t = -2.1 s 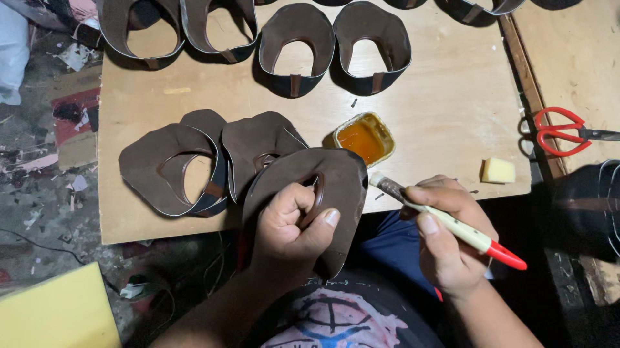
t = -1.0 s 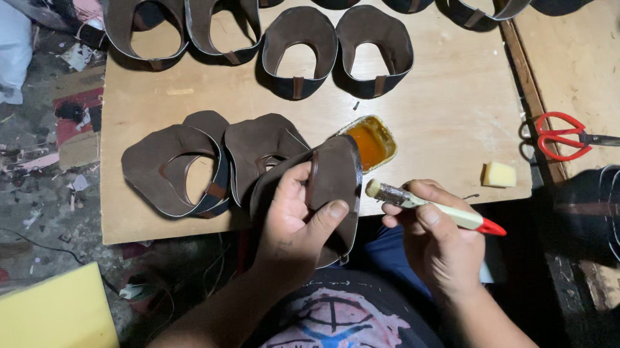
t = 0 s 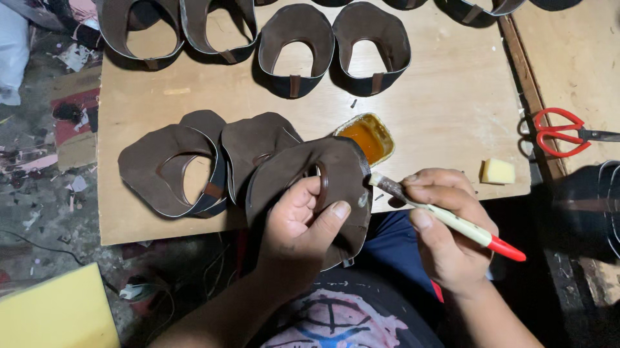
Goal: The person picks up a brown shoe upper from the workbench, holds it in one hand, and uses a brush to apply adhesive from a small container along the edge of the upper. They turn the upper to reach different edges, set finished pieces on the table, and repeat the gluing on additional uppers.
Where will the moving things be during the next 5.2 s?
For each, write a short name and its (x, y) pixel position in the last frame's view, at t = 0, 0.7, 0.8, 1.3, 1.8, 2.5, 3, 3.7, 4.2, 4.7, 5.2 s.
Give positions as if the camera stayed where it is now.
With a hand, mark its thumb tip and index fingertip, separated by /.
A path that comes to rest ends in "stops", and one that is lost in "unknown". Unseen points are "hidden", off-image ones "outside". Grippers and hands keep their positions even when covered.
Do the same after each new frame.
cream glue brush with red tip: (448, 218) (432, 235) (440, 225) (425, 162) (403, 148) (438, 212) (426, 235) (385, 188) (410, 243) (423, 172) (395, 140)
brown shoe upper: (310, 193) (308, 192) (305, 191) (299, 179) (285, 175) (302, 187) (299, 174) (318, 188) (298, 191) (307, 190) (303, 185)
left hand: (343, 208)/(349, 185) (337, 205)/(343, 182) (333, 204)/(340, 181) (326, 215)/(313, 151) (323, 201)/(326, 181) (336, 206)/(345, 195) (329, 191)/(335, 169) (324, 183)/(333, 165) (328, 189)/(336, 173) (318, 198)/(317, 159) (322, 196)/(328, 182)
right hand: (416, 218)/(414, 201) (398, 226)/(398, 210) (405, 218)/(406, 200) (400, 166)/(407, 154) (391, 149)/(393, 138) (400, 215)/(402, 205) (387, 226)/(402, 207) (350, 222)/(387, 177) (389, 231)/(386, 223) (412, 181)/(415, 162) (387, 148)/(387, 134)

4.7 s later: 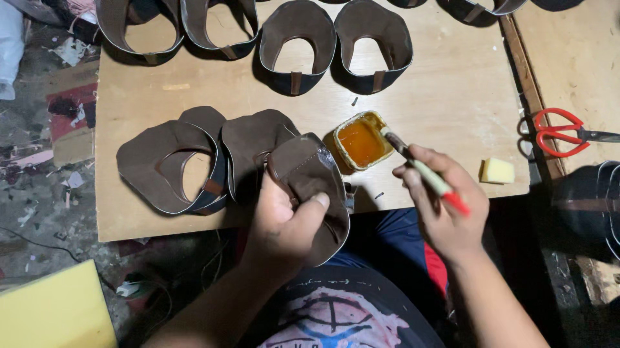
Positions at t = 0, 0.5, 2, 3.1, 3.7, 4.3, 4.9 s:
cream glue brush with red tip: (424, 171) (396, 139) (411, 177) (396, 162) (389, 182) (383, 194) (411, 151)
brown shoe upper: (308, 189) (304, 183) (330, 169) (377, 192) (379, 174) (349, 194) (296, 176)
left hand: (319, 197)/(319, 157) (324, 194)/(329, 181) (349, 169)/(348, 155) (417, 148)/(411, 110) (437, 172)/(432, 120) (393, 184)/(380, 123) (309, 209)/(296, 160)
right hand: (413, 181)/(417, 162) (388, 147)/(388, 133) (366, 213)/(413, 157) (364, 225)/(399, 167) (381, 202)/(388, 182) (375, 210)/(377, 195) (418, 149)/(406, 152)

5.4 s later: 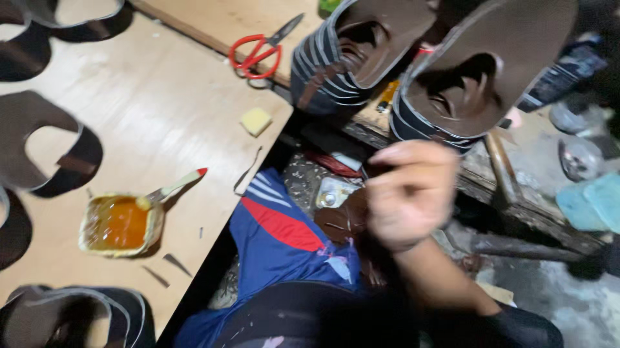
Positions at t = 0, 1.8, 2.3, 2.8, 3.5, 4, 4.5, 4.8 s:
cream glue brush with red tip: (171, 189) (171, 189) (171, 189) (171, 189) (174, 162) (120, 192) (141, 195) (124, 242)
brown shoe upper: hidden hidden hidden hidden outside outside outside (36, 335)
right hand: (389, 179)/(392, 183) (516, 123)/(538, 102) (518, 120)/(538, 101) (462, 133)/(462, 139) (180, 158)/(180, 166) (137, 198)/(137, 189) (158, 197)/(156, 190) (150, 259)/(138, 240)

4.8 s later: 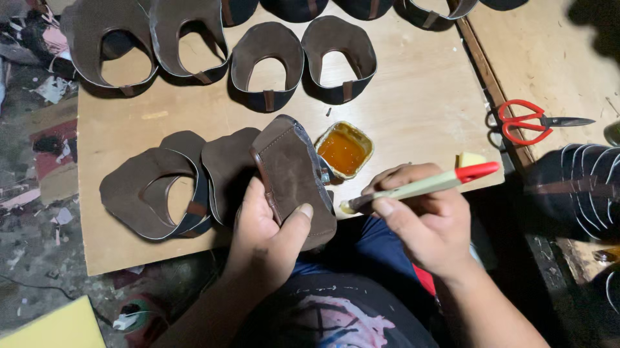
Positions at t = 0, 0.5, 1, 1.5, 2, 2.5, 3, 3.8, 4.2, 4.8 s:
cream glue brush with red tip: (418, 189) (412, 199) (407, 179) (434, 191) (432, 226) (430, 209) (429, 222) (439, 188) (448, 210) (432, 233)
brown shoe upper: (294, 182) (296, 185) (316, 188) (315, 175) (313, 170) (318, 195) (315, 192) (331, 196) (318, 178) (320, 181)
left hand: (307, 211)/(299, 173) (308, 212)/(300, 163) (320, 221)/(316, 172) (327, 228)/(322, 162) (325, 208)/(328, 175) (322, 203)/(330, 174) (328, 205)/(332, 177) (340, 226)/(338, 161) (331, 208)/(303, 133) (331, 204)/(300, 130)
right hand: (385, 205)/(392, 187) (376, 211)/(383, 195) (370, 199)/(374, 183) (393, 205)/(398, 189) (387, 222)/(394, 208) (394, 211)/(403, 197) (389, 219)/(394, 207) (398, 191)/(405, 181) (406, 214)/(409, 195) (396, 232)/(397, 221)

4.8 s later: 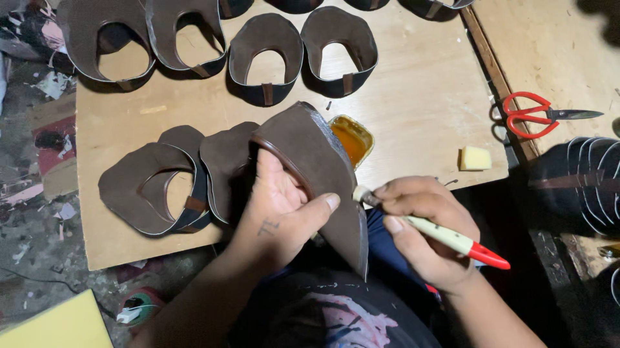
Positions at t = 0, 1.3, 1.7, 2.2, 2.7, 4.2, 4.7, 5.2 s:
cream glue brush with red tip: (432, 229) (387, 151) stops
brown shoe upper: (318, 176) (341, 182) (386, 174) (338, 187) (330, 170) (415, 63) (396, 58) (396, 58)
brown shoe upper: (229, 168) (229, 168) (229, 168) (229, 168) (229, 168) (229, 168) (229, 168) (196, 173)
left hand: (330, 200)/(298, 124) (316, 243)/(321, 242) (274, 196)/(268, 169) (283, 206)/(288, 177) (287, 193)/(277, 194) (248, 253)/(234, 229) (237, 226)/(231, 241) (247, 228)/(240, 233)
right hand: (396, 228)/(397, 216) (404, 172)/(371, 172) (410, 208)/(396, 167) (406, 216)/(400, 194) (387, 151)/(395, 154) (424, 99)/(428, 81) (314, 191)/(322, 176) (270, 189)/(264, 175)

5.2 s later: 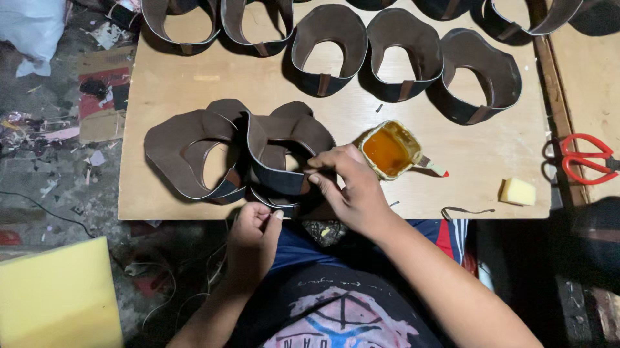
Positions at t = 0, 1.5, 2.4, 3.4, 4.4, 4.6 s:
brown shoe upper: (289, 155) (328, 221) (340, 226) (319, 208) (307, 181) (323, 212)
left hand: (277, 214)/(268, 217) (284, 233)/(291, 216) (265, 230)/(283, 228) (356, 253)/(350, 234) (309, 263)/(307, 230) (305, 256)/(310, 234)
right hand: (314, 182)/(312, 166) (375, 224)/(383, 171) (408, 171)/(411, 150) (354, 282)/(371, 173) (443, 172)/(422, 182) (442, 160)/(416, 173)

